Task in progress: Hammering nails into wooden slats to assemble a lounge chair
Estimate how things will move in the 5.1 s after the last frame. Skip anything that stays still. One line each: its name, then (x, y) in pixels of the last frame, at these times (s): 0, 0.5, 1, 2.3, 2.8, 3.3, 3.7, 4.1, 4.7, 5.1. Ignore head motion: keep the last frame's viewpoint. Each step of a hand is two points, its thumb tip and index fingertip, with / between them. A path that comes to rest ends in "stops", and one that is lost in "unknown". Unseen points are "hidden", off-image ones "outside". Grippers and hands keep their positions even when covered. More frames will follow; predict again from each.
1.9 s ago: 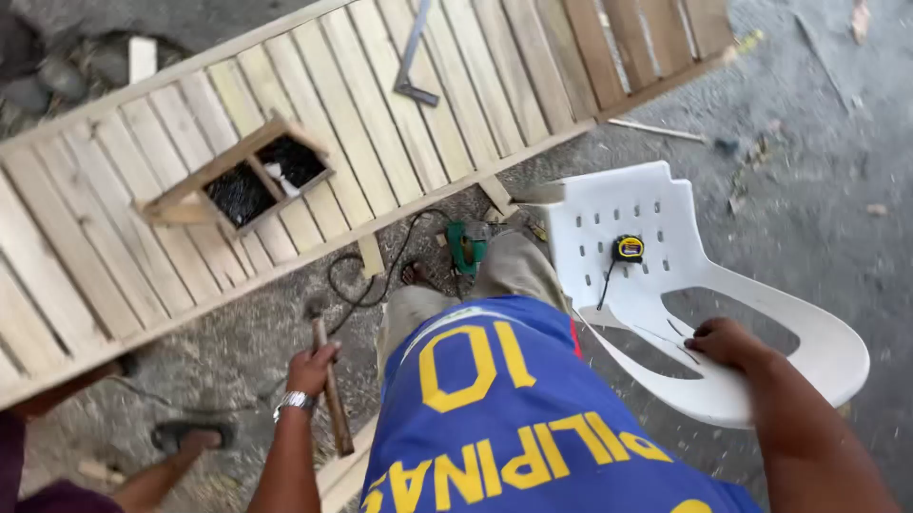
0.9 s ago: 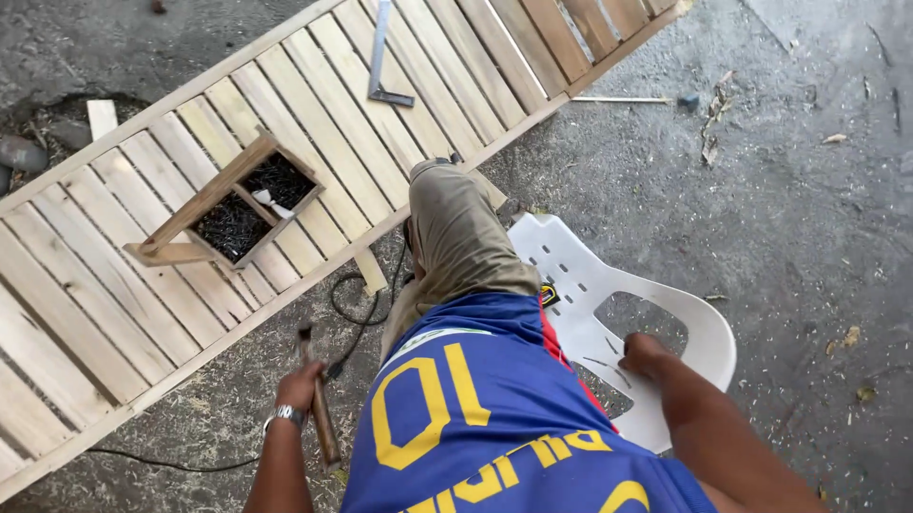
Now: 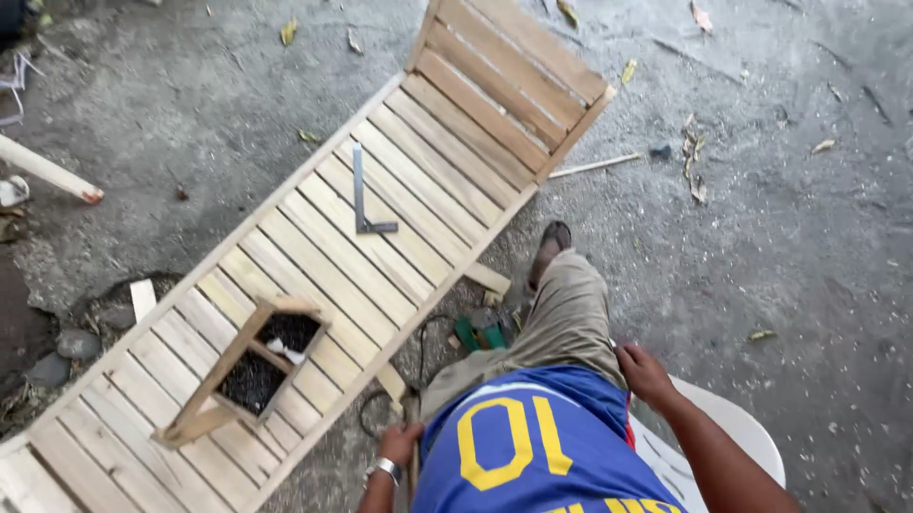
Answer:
claw hammer with wooden handle: (414, 456) (444, 396) (469, 345) (513, 248) (507, 243) (502, 240) (557, 225) (570, 207) (546, 209) (542, 215)
left hand: (425, 421)/(417, 433) (469, 366)/(461, 370) (478, 336)/(474, 341) (516, 263)/(544, 276) (509, 264)/(516, 253) (525, 282)/(523, 274) (512, 251)/(510, 249) (509, 211)/(510, 209) stops

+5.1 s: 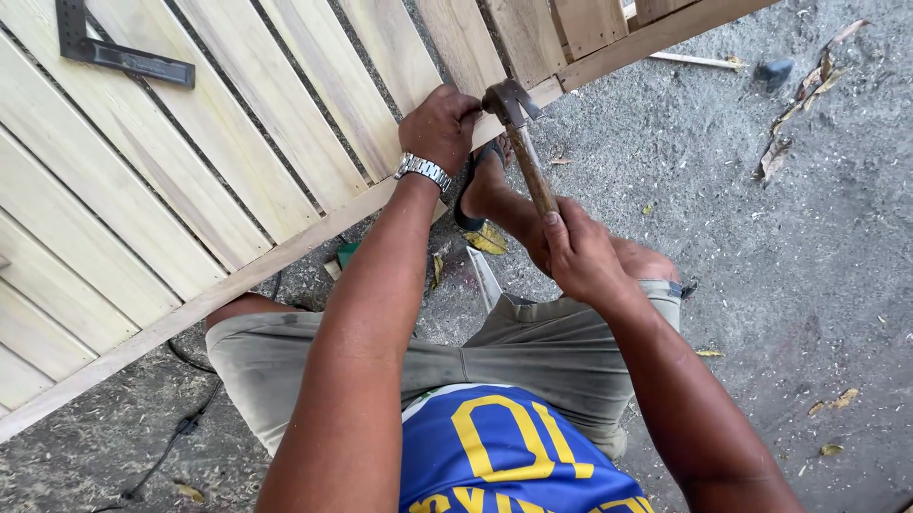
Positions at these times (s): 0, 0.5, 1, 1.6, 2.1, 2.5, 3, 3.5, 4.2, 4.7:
claw hammer with wooden handle: (529, 164) (549, 159) (591, 172) (515, 169) (538, 152) (521, 175) (489, 187) (502, 182) (496, 188) (474, 180)
handful of dark nails: hidden hidden hidden (403, 273) (416, 227) hidden hidden hidden (392, 276) (406, 273)
left hand: (469, 112)/(476, 112) (460, 114)/(469, 104) (400, 248)/(403, 256) (398, 263)/(401, 240) (427, 203)/(419, 200) (417, 130)/(415, 126) (428, 143)/(429, 142) (428, 139)/(426, 140) (382, 244)/(389, 248) (399, 260)/(402, 238)
right hand: (553, 219)/(547, 211) (570, 229)/(550, 217) (574, 235)/(546, 214) (520, 195)/(514, 216) (548, 199)/(530, 218) (535, 200)/(532, 227) (518, 235)/(511, 252) (523, 254)/(515, 264) (513, 218)/(515, 232) (493, 220)/(488, 226)

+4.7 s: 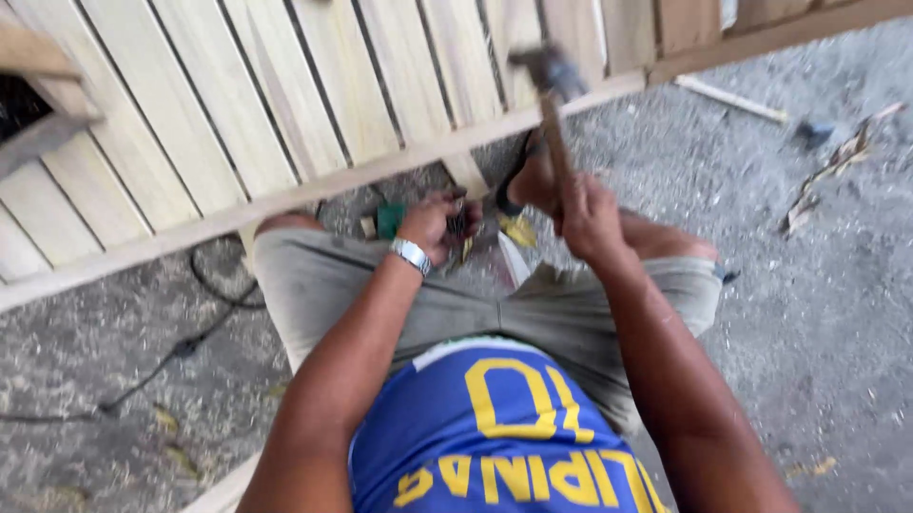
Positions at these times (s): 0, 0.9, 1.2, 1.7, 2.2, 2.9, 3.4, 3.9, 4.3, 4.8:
claw hammer with wooden handle: (555, 135) (540, 144) (536, 142) (547, 135) (540, 140) (510, 149) (527, 151) (566, 146) (544, 140) (519, 164)
handful of dark nails: (456, 224) (487, 206) (502, 217) hidden hidden hidden hidden hidden (418, 227) (429, 191)
left hand: (454, 209)/(460, 190) (488, 189)/(485, 173) (506, 196)/(502, 177) (496, 205)/(500, 192) (453, 120)/(457, 114) (451, 118)/(459, 116) (451, 121)/(460, 116) (421, 198)/(424, 196) (418, 217)/(421, 199) (427, 173)/(422, 167)
right hand: (567, 175)/(554, 186) (513, 216)/(532, 205) (509, 210)/(532, 196) (523, 204)/(534, 193) (524, 210)/(532, 200) (532, 201)/(528, 187) (542, 209)/(530, 200) (560, 226)/(523, 227) (548, 202)/(527, 219) (529, 198)/(521, 222)

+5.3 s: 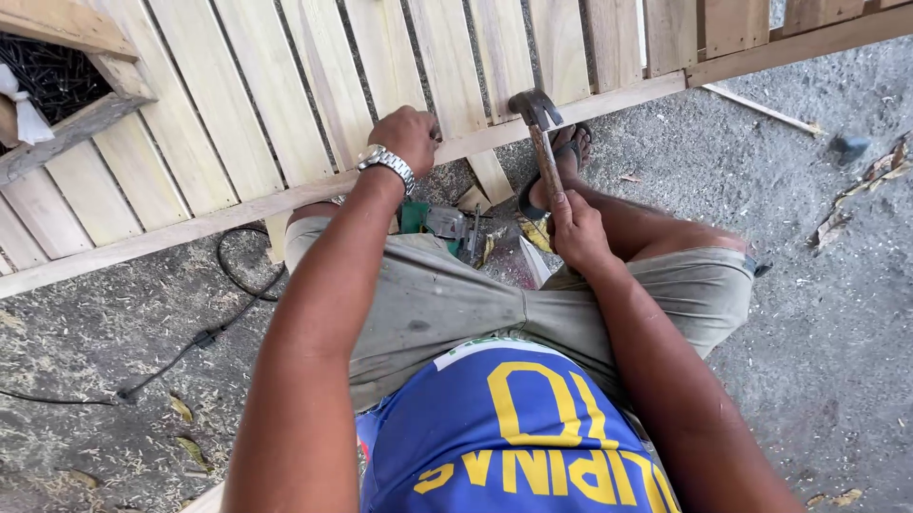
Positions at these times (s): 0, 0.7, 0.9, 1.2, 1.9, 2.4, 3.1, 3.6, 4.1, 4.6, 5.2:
claw hammer with wooden handle: (546, 164) (540, 162) (533, 166) (507, 160) (485, 159) (488, 166) (537, 136) (489, 179) (478, 175) (463, 181) (427, 180)
left hand: (433, 139)/(430, 138) (427, 138)/(430, 133) (438, 126)/(442, 121) (439, 129)/(446, 123) (442, 132)/(447, 126) (417, 142)/(420, 142) (370, 155)/(379, 149) (387, 146)/(385, 135) (393, 154)/(393, 148) (392, 143)/(397, 141) (393, 145)/(401, 145)
right hand: (560, 192)/(548, 214) (555, 200)/(540, 218) (548, 202)/(537, 222) (529, 200)/(513, 214) (508, 214)/(502, 195) (510, 208)/(507, 206) (523, 192)/(496, 215) (510, 210)/(512, 217) (506, 211)/(498, 222) (485, 223)/(483, 237) (460, 222)/(465, 233)

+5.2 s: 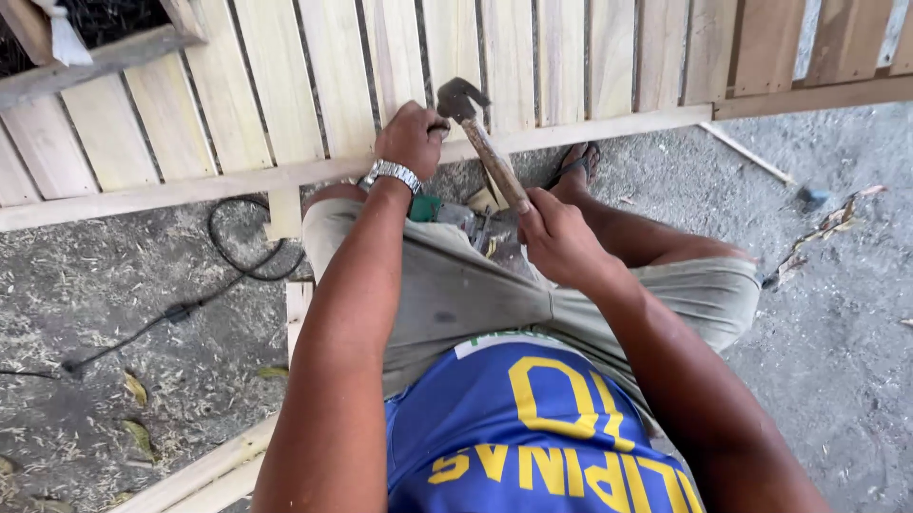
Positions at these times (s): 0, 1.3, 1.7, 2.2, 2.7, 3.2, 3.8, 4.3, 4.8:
claw hammer with wooden handle: (492, 160) (506, 170) (504, 174) (489, 160) (492, 150) (512, 115) (505, 174) (456, 175) (452, 169)
left hand: (437, 127)/(444, 128) (401, 121)/(406, 116) (361, 156)/(362, 143) (487, 204)/(495, 213) (482, 210)/(485, 208) (477, 166)/(471, 149) (398, 135)/(398, 130) (399, 140)/(401, 136) (398, 143)/(402, 139)
right hand: (521, 205)/(518, 218) (529, 192)/(527, 212) (512, 208)/(515, 222) (489, 235)/(494, 215) (492, 220)/(506, 205) (512, 189)/(530, 177) (514, 221)/(512, 200) (469, 212)/(468, 189) (464, 205)/(463, 197)

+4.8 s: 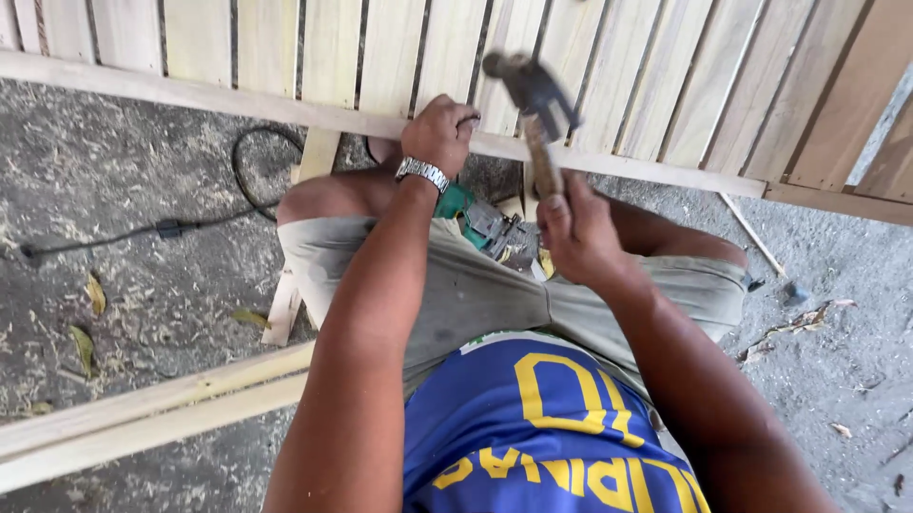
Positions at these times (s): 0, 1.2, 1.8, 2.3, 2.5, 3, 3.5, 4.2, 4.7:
claw hammer with wooden handle: (542, 154) (566, 149) (512, 172) (516, 169) (521, 172) (505, 165) (470, 145) (518, 158) (476, 150)
handful of dark nails: hidden (407, 169) (414, 172) (408, 153) hidden hidden hidden hidden (386, 157)
left hand: (468, 117)/(472, 113) (394, 143)/(397, 131) (405, 144)/(400, 136) (415, 123)/(410, 115) (420, 107)/(414, 108) (422, 107)/(416, 106) (423, 117)/(421, 107) (345, 119)/(350, 114) (369, 141)/(364, 123)
right hand: (545, 191)/(539, 185) (561, 188)/(530, 195) (526, 185)/(525, 205) (528, 192)/(526, 207) (533, 193)/(523, 207) (522, 187)/(516, 207) (491, 181)/(483, 187) (496, 204)/(488, 211) (494, 167)/(495, 187)

